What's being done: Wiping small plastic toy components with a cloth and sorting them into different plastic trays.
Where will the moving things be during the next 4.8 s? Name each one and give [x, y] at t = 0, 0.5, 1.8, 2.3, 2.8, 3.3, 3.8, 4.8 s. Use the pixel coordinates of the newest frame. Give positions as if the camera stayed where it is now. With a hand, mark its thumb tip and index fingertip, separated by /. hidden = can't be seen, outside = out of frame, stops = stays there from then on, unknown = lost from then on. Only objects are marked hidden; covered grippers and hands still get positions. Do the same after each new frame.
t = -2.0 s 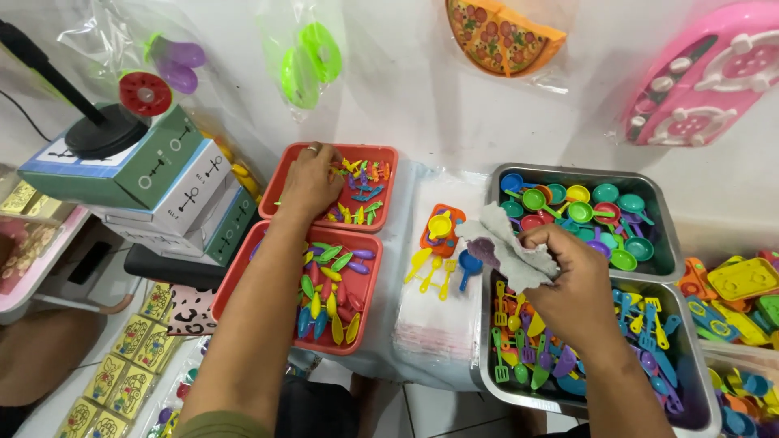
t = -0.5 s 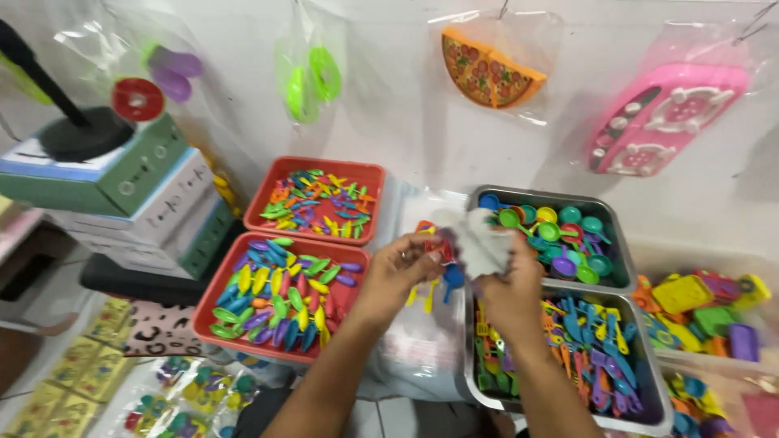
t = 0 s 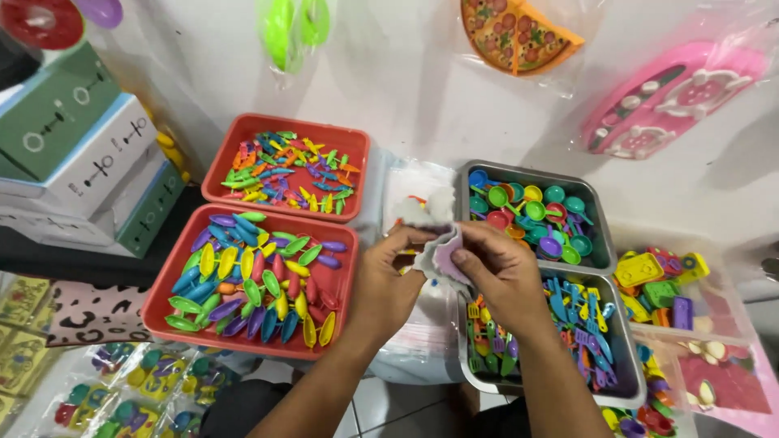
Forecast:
purple and grey cloth: [443, 247] [458, 260] [469, 255] [450, 249] [475, 242] [460, 259] [457, 265] [470, 278]
small red toy piece: hidden hidden hidden hidden [437, 229] [444, 238] [453, 259] [461, 241]
left hand: [437, 267]/[440, 242] [446, 268]/[449, 245] [447, 263]/[449, 245] [449, 260]/[444, 248] [447, 247]/[435, 238] [458, 253]/[433, 229] [445, 251]/[441, 232] [447, 245]/[448, 233]
right hand: [454, 258]/[452, 230] [469, 250]/[454, 247] [492, 241]/[477, 230] [448, 288]/[445, 251] [491, 238]/[474, 250] [469, 266]/[456, 246] [471, 258]/[454, 236] [473, 255]/[469, 222]

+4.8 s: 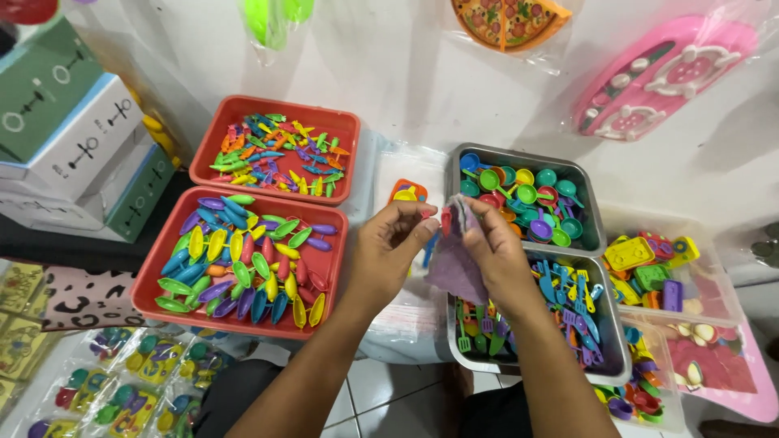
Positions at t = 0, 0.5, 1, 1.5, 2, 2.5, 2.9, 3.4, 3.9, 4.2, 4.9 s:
purple and grey cloth: [456, 258] [470, 235] [463, 243] [453, 240] [456, 239] [442, 224] [438, 251] [452, 236] [496, 214] [492, 219] [453, 252]
small red toy piece: [446, 220] [406, 225] [406, 239] stops
green two-part toy vegetable: [291, 232] [291, 232] [291, 232] [267, 228] [276, 210] [400, 208] [415, 227] [422, 332] [425, 318] [430, 336] [438, 228]
left hand: [432, 225]/[433, 213] [410, 233]/[404, 207] [249, 254]/[254, 239] [284, 237]/[262, 217] [284, 221]/[281, 201] [415, 217]/[418, 207] [433, 241]/[427, 226] [416, 223]/[409, 209] [422, 330]/[422, 298] [424, 341]/[425, 322] [428, 238]/[427, 237]
right hand: [459, 235]/[456, 202] [494, 223]/[485, 204] [476, 243]/[472, 227] [464, 236]/[459, 224] [464, 233]/[465, 218] [440, 241]/[437, 210] [439, 247]/[434, 223] [467, 235]/[462, 222] [521, 208]/[512, 193] [515, 212]/[511, 191] [468, 239]/[459, 220]

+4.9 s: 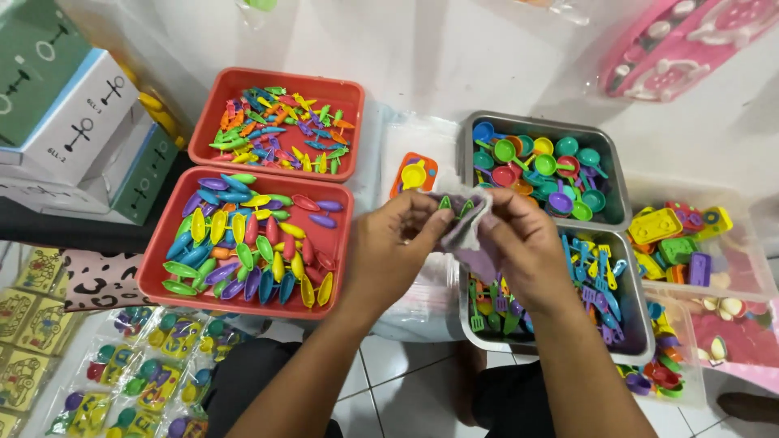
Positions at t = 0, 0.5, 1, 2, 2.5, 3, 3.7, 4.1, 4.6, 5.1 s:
purple and grey cloth: [470, 231] [471, 239] [468, 229] [478, 210] [482, 222] [474, 219] [532, 204] [544, 199] [565, 197] [448, 128]
green two-part toy vegetable: [455, 206] [454, 216] [447, 222] [438, 188] [476, 202] [458, 230] [426, 179] [423, 193] [421, 206] [421, 206]
left hand: [444, 216]/[443, 215] [456, 230]/[452, 223] [455, 232]/[451, 224] [444, 203]/[441, 195] [455, 223]/[463, 187] [451, 220]/[459, 195] [430, 192]/[429, 169] [432, 224]/[433, 187] [418, 218]/[419, 191] [410, 287]/[410, 279]
right hand: [486, 218]/[477, 196] [480, 223]/[463, 222] [484, 212]/[459, 217] [508, 204]/[495, 187] [501, 204]/[479, 196] [472, 208]/[460, 215] [581, 158]/[534, 176] [581, 190]/[573, 186] [589, 181]/[588, 217] [475, 131]/[501, 101]

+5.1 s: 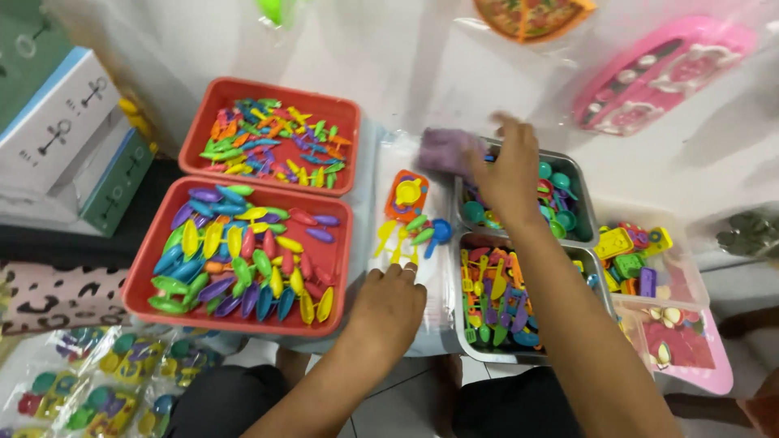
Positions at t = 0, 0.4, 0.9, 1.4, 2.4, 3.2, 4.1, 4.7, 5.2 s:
clear plastic bag: [411, 243] [404, 258] [399, 263] [397, 263] [312, 290] [407, 238] [415, 256] [415, 263] [417, 240]
left hand: [410, 303]/[408, 295] [402, 306]/[406, 304] [365, 248]/[385, 232] [373, 254]/[390, 242] [330, 220]/[353, 226] [413, 250]/[418, 234] [422, 253]/[429, 245] [423, 252]/[426, 241] [409, 231]/[415, 219]
right hand: [470, 157]/[495, 131] [401, 251]/[402, 245] [406, 286]/[402, 270] [416, 262]/[408, 257] [396, 304]/[359, 240] [439, 253]/[466, 210] [437, 253]/[503, 204] [425, 253]/[438, 226] [404, 292]/[427, 240]

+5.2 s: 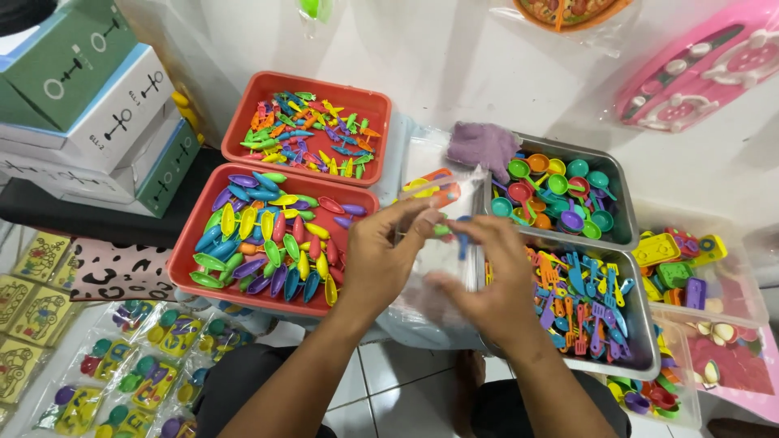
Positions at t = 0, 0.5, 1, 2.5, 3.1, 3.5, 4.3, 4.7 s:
clear plastic bag: [444, 225] [449, 212] [392, 223] [394, 233] [453, 244] [459, 245] [463, 256] [461, 261]
orange toy stove: [432, 190] [432, 190] [432, 190] [508, 186] [531, 220] [567, 193] [525, 206] [512, 208]
left hand: [437, 217]/[443, 205] [454, 235]/[424, 176] [386, 186]/[393, 171] [400, 209]/[410, 195] [467, 237]/[478, 212] [472, 235]/[477, 225] [481, 245]/[483, 232] [476, 250]/[476, 236]
right hand: [430, 277]/[455, 227] [479, 239]/[468, 211] [430, 308]/[420, 276] [510, 198]/[519, 172] [540, 233]/[528, 222] [565, 209]/[560, 201] [532, 222]/[543, 198] [520, 213]/[533, 177]

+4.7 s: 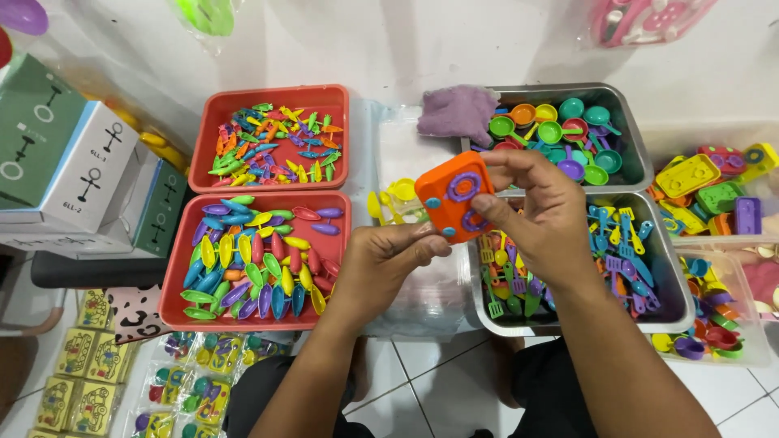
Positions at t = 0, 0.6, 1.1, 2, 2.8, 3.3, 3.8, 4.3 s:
orange toy stove: [456, 197] [468, 192] [449, 204] [450, 209] [454, 207] [453, 211] [455, 221] [452, 227]
left hand: [440, 245]/[442, 228] [439, 241]/[442, 221] [440, 241]/[443, 229] [438, 241]/[440, 237] [429, 228]/[436, 233] stops
right hand: [472, 198]/[483, 153] [480, 192]/[492, 151] [466, 198]/[471, 164] [460, 201]/[467, 172] [465, 201]/[468, 170] [464, 207]/[465, 177] [459, 213]/[456, 191] [454, 219]/[447, 197]

